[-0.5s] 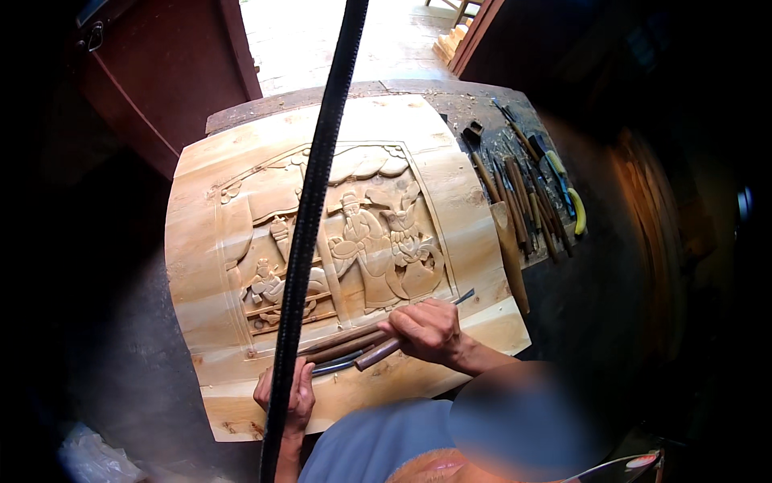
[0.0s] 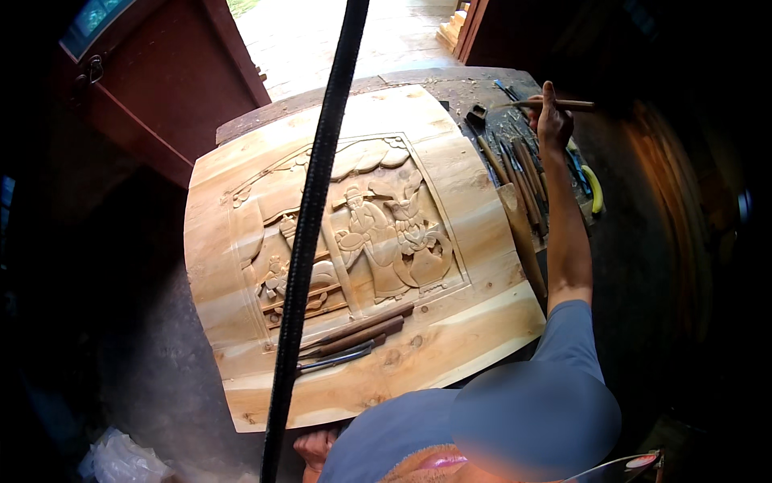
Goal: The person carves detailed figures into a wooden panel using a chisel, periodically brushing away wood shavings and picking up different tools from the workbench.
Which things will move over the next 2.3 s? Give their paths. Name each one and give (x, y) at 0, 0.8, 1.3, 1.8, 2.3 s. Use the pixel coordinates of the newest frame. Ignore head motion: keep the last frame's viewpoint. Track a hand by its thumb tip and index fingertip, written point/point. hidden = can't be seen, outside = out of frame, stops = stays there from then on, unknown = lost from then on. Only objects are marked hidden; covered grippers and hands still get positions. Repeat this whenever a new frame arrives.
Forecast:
left hand: (340, 429)/(333, 432) (330, 407)/(327, 411) (326, 424)/(325, 428) (336, 436)/(338, 439) (241, 439)/(243, 432)
right hand: (545, 82)/(529, 100) (496, 107)/(491, 113) (472, 212)/(479, 193) (470, 214)/(474, 191) (477, 213)/(478, 192)

